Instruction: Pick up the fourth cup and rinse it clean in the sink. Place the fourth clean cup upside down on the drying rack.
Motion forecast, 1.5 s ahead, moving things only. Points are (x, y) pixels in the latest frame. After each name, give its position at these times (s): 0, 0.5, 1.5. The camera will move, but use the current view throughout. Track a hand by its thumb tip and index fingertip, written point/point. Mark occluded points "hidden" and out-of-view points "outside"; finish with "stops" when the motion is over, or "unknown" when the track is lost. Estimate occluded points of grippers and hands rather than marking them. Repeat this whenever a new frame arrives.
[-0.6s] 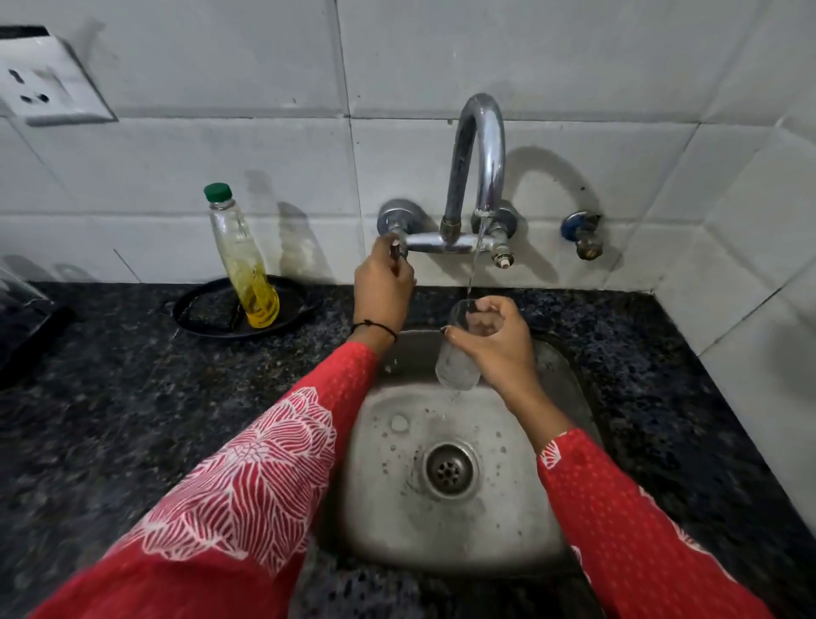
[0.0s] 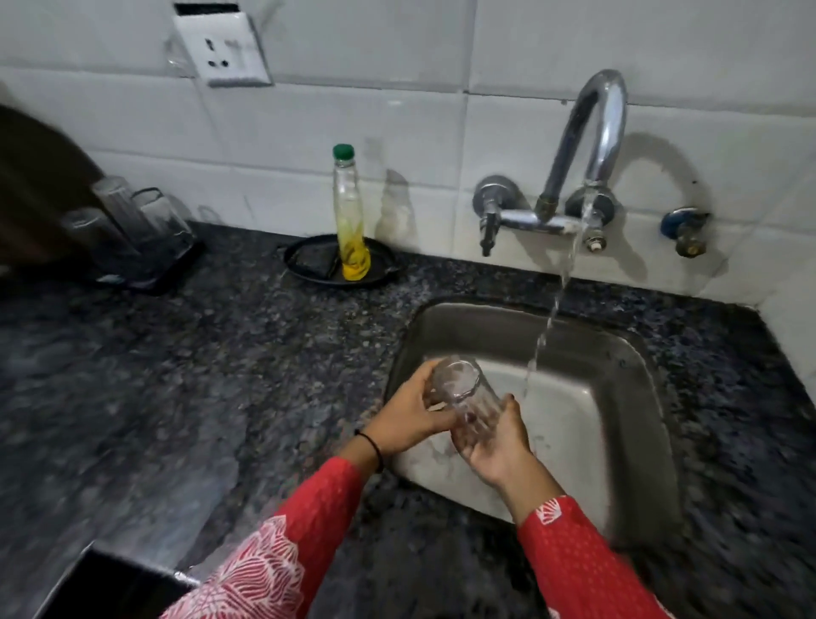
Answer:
clear glass cup: (467, 398) (296, 279) (134, 240)
left hand: (465, 419)/(460, 366) (300, 297)/(279, 252) (118, 267)/(120, 248)
right hand: (503, 393)/(459, 394) (311, 314)/(321, 258) (120, 258)/(142, 232)

